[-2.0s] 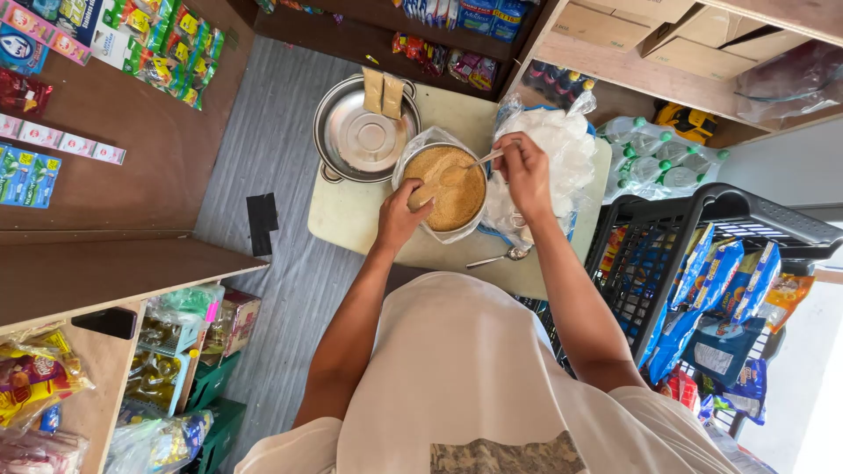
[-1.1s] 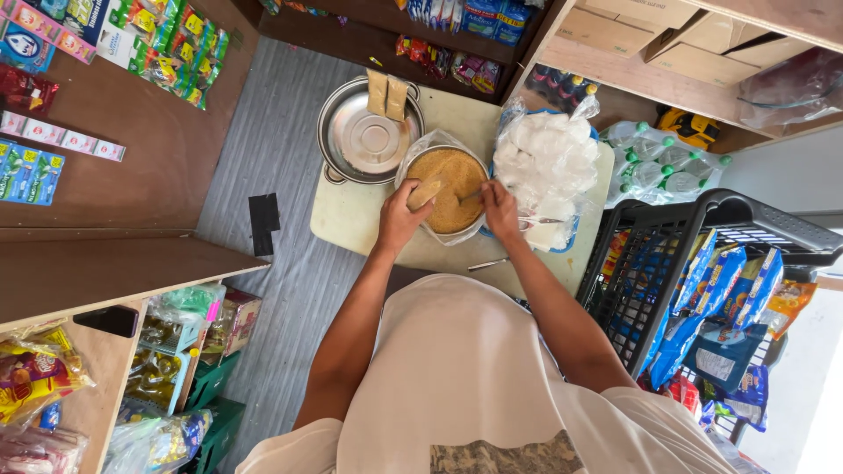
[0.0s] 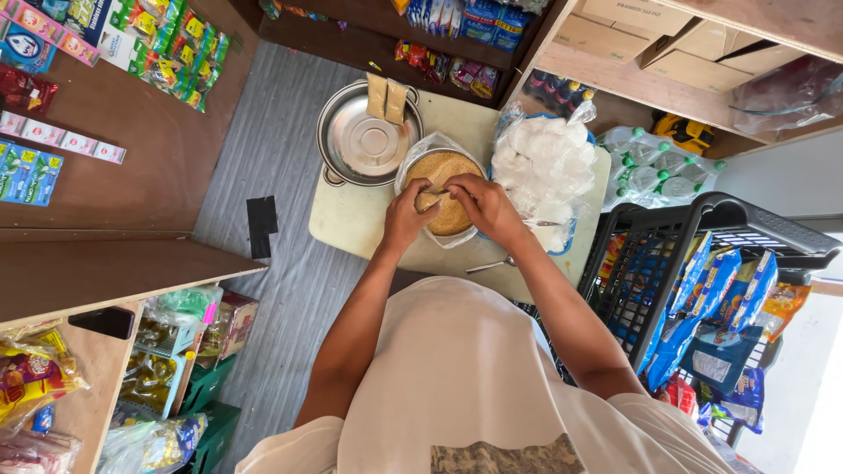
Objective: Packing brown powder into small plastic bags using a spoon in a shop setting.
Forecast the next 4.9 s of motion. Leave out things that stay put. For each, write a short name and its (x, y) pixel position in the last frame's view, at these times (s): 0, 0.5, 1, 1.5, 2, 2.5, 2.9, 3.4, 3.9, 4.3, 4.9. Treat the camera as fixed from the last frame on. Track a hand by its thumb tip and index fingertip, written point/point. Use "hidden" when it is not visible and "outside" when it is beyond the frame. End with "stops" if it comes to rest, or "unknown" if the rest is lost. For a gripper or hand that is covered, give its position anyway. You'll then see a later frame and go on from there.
metal spoon: (448, 192) (477, 193) (480, 195) hidden hidden hidden hidden hidden hidden (508, 188) (508, 188)
small clear plastic bag for brown powder: (427, 199) (425, 191) (432, 187) (454, 188) (463, 185) (466, 183) (470, 178) (473, 190) (468, 221) (459, 205) (456, 187)
left hand: (439, 204)/(428, 184) (432, 193)/(426, 172) (436, 181)/(439, 150) (449, 188)/(468, 172) (460, 178)/(464, 172) (463, 182)/(467, 172) (466, 185)/(471, 174) (478, 211)/(479, 175) (467, 206)/(477, 189) (441, 203)/(455, 184) (442, 201)/(433, 180)
right hand: (455, 187)/(450, 185) (493, 184)/(490, 184) (497, 184)/(500, 170) (461, 186)/(463, 179) (470, 191)/(475, 157) (476, 184)/(472, 177) (471, 191)/(469, 181) (484, 178)/(482, 176) (480, 211)/(488, 210) (477, 233)/(466, 213) (475, 203)/(474, 185)

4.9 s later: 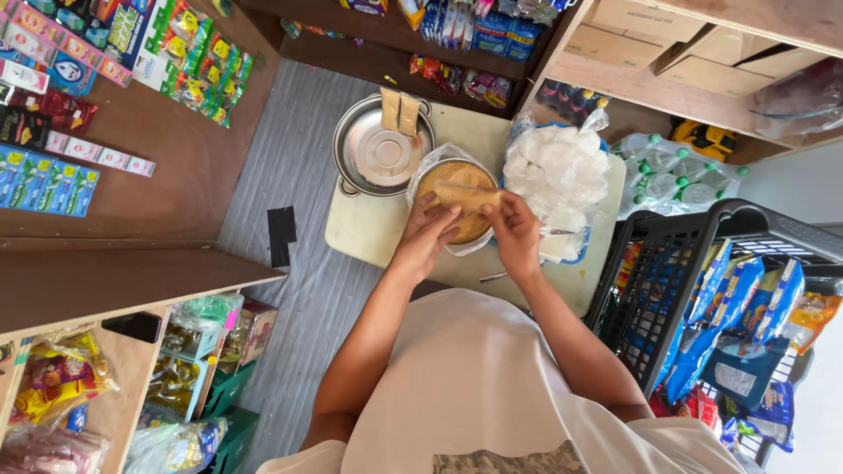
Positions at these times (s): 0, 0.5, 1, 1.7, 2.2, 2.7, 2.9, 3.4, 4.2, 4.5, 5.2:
small clear plastic bag for brown powder: (466, 198) (433, 197) (401, 129) (403, 101) (390, 99) stops
small clear plastic bag for brown powder: hidden hidden hidden hidden hidden (588, 230) (589, 234) (567, 220) (533, 233) (495, 218) (499, 218)
left hand: (453, 211)/(444, 191) (432, 201)/(425, 185) (397, 130)/(403, 120) (415, 99)/(407, 79) (521, 205)/(522, 184) (520, 224)/(520, 216) (519, 228)/(518, 219) (551, 228)/(542, 191) (493, 195)/(492, 191) (444, 196)/(443, 194) (487, 231)/(492, 216)
right hand: (485, 214)/(484, 195) (462, 203)/(460, 191) (505, 233)/(503, 218) (567, 244)/(569, 234) (580, 241)/(585, 224) (594, 241)/(599, 238) (595, 240)/(602, 237) (601, 222)/(600, 219) (563, 249)/(564, 231) (547, 252)/(540, 250) (523, 207)/(520, 220)

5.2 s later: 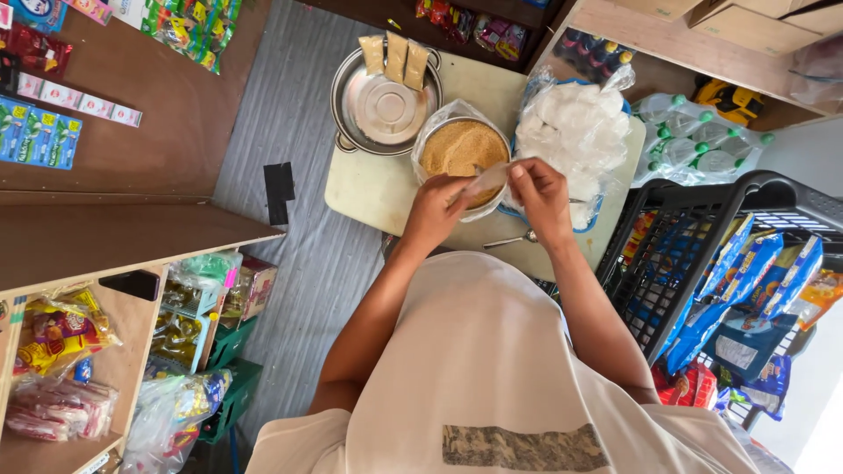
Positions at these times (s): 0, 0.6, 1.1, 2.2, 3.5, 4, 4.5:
metal spoon: (487, 169) (487, 169) (487, 169) (487, 169) (487, 154) (503, 155) (480, 162)
small clear plastic bag for brown powder: (485, 183) (481, 194) (480, 194) (467, 202) (420, 190) (434, 176) (451, 172)
left hand: (472, 197)/(478, 181) (479, 204)/(481, 201) (480, 210)/(480, 203) (473, 211)/(469, 184) (434, 194)/(422, 178) (446, 179)/(432, 169) (456, 180)/(448, 160)
right hand: (512, 171)/(508, 186) (488, 206)/(500, 177) (493, 206)/(498, 192) (471, 207)/(479, 181) (499, 147)/(498, 147) (533, 141)/(523, 148) (503, 150)/(497, 153)

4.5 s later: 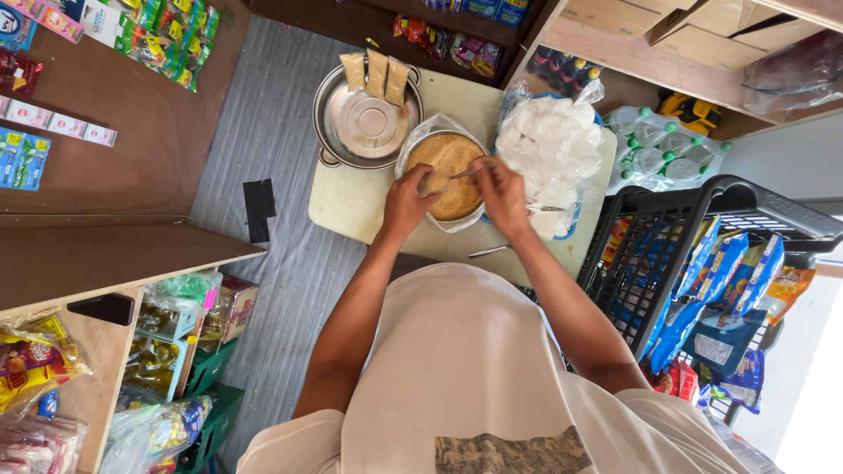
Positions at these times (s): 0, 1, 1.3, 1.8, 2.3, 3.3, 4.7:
metal spoon: (461, 174) (480, 177) (488, 165) (473, 161) (464, 169) (479, 152) (487, 151)
right hand: (483, 163)/(477, 165) (501, 165)/(494, 171) (523, 148)/(512, 154) (491, 158)/(486, 157) (467, 161)/(462, 166) (500, 146)/(493, 149) (510, 146)/(504, 147)

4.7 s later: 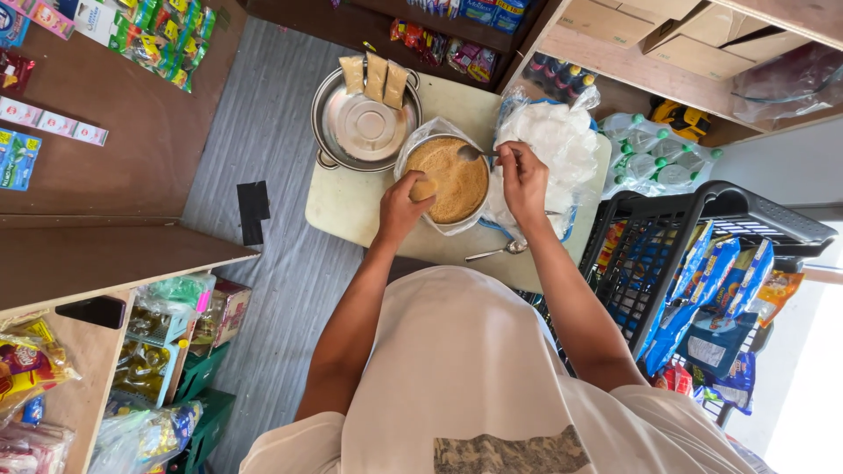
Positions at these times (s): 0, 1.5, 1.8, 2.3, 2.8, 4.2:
metal spoon: (485, 153) (491, 159) (477, 189) (495, 174) (454, 184) (483, 168)
right hand: (508, 148)/(502, 149) (512, 150)/(505, 152) (484, 182)/(482, 183) (524, 164)/(513, 166) (468, 180)/(465, 179) (514, 151)/(503, 158)

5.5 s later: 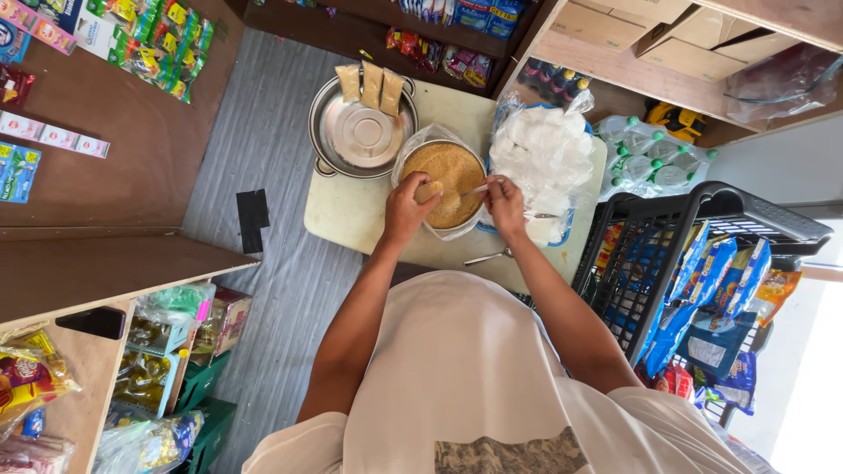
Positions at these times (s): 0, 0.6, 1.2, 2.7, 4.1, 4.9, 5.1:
metal spoon: (474, 191) (476, 174) (481, 163) hidden hidden (483, 189) hidden
small clear plastic bag for brown powder: (428, 191) (432, 191) (425, 191) (458, 177) (460, 216) (448, 198) (466, 179)
left hand: (440, 191)/(429, 180) (444, 196)/(431, 178) (440, 191)/(426, 176) (456, 183)/(461, 176) (459, 199)/(466, 181) (421, 188)/(443, 173) (431, 192)/(433, 178)
right hand: (488, 178)/(481, 188) (500, 154)/(490, 166) (501, 164)/(494, 164) (463, 199)/(462, 182) (469, 207)/(458, 186) (460, 229)/(449, 198) (487, 188)/(480, 166)

